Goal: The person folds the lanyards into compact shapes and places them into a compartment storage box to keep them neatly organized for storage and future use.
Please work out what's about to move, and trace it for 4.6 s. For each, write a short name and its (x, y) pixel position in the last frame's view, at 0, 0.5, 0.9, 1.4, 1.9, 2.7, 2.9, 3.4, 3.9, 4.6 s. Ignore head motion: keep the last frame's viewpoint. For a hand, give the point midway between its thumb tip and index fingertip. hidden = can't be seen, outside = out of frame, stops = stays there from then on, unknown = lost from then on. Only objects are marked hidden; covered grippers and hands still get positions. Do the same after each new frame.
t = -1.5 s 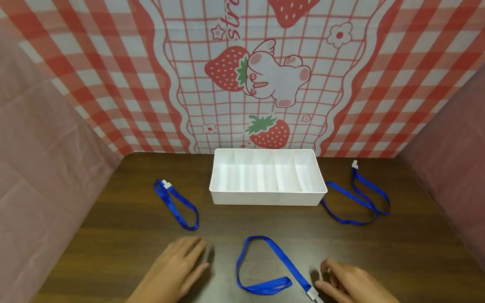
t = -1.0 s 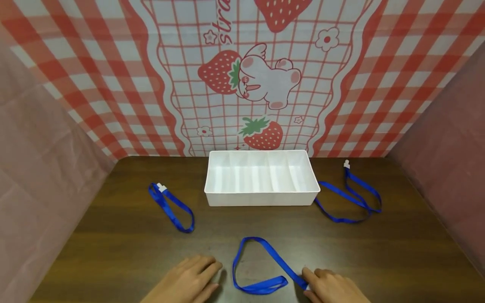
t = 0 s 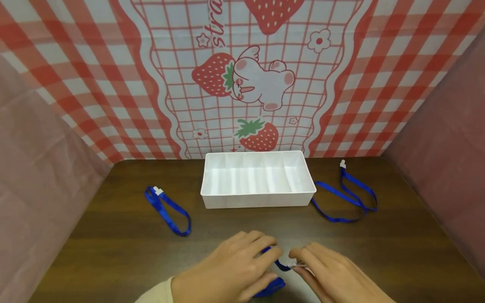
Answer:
blue lanyard with white clip: (270, 284) (271, 256) (240, 287) (301, 269) (283, 258) (283, 206) (286, 203) (283, 198) (277, 189) (270, 177)
left hand: (283, 263) (286, 236) (275, 215) (264, 216) (257, 218) (231, 197) (230, 196) (220, 192) (213, 188) (204, 175)
right hand: (295, 263) (285, 223) (267, 217) (274, 222) (274, 229) (299, 214) (310, 211) (317, 207) (332, 198) (355, 185)

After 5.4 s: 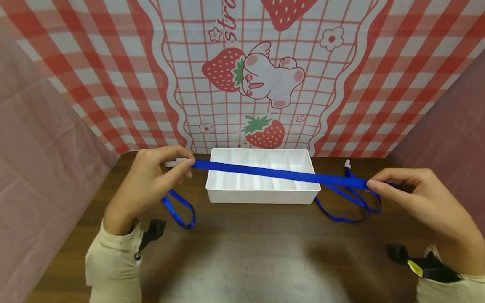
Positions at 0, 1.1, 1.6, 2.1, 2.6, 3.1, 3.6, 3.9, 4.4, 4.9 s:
blue lanyard with white clip: (276, 173) (280, 180) (276, 212) (268, 223) (259, 228) (258, 228) (256, 233) (254, 234) (255, 238) (262, 238)
left hand: (199, 165) (202, 169) (199, 203) (190, 211) (170, 217) (168, 214) (166, 219) (169, 225) (166, 210) (190, 206)
right hand: (373, 185) (377, 192) (373, 224) (367, 232) (365, 235) (365, 241) (362, 241) (364, 243) (369, 242) (364, 245)

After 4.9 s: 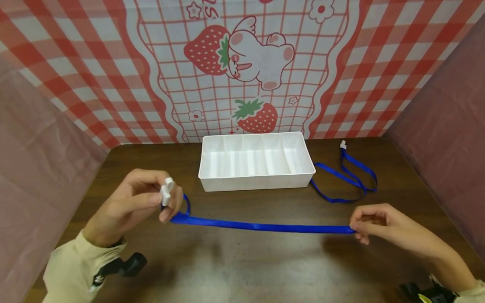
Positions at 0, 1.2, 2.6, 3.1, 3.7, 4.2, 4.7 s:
blue lanyard with white clip: (254, 226) (269, 241) (256, 205) (251, 206) (235, 207) (230, 208) (237, 213)
left hand: (173, 198) (252, 212) (225, 178) (204, 178) (168, 178) (151, 181) (152, 185)
right hand: (359, 228) (336, 228) (277, 221) (296, 230) (312, 235) (329, 237) (343, 241)

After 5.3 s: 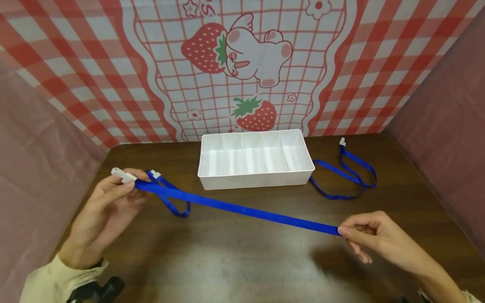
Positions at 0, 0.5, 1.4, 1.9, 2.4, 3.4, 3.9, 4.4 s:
blue lanyard with white clip: (233, 208) (241, 216) (249, 235) (260, 234) (276, 220) (282, 218) (273, 221) (277, 216)
left hand: (144, 180) (169, 182) (235, 192) (272, 204) (283, 212) (284, 211) (286, 216) (276, 218)
right hand: (347, 235) (349, 238) (315, 240) (299, 231) (291, 219) (289, 219) (292, 221) (292, 212)

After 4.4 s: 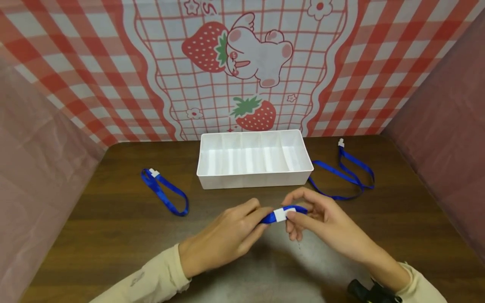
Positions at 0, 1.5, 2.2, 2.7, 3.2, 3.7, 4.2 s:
blue lanyard with white clip: (277, 216) (286, 210) (287, 208) (288, 201) (274, 191) (263, 190) (260, 201)
left hand: (275, 217) (263, 217) (261, 220) (263, 226) (241, 201) (224, 193) (221, 216)
right hand: (291, 212) (322, 199) (330, 188) (330, 168) (325, 168) (318, 179) (311, 184)

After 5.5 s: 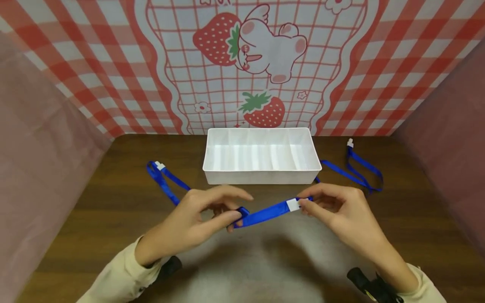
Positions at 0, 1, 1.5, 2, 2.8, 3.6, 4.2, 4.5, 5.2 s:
blue lanyard with white clip: (269, 213) (264, 203) (261, 198) (263, 197) (265, 195) (272, 188) (272, 187) (275, 187) (280, 192)
left hand: (249, 209) (275, 188) (273, 193) (259, 193) (259, 198) (255, 195) (254, 191) (258, 194) (269, 190)
right hand: (303, 202) (271, 195) (278, 193) (289, 193) (292, 191) (305, 182) (305, 184) (306, 184) (310, 182)

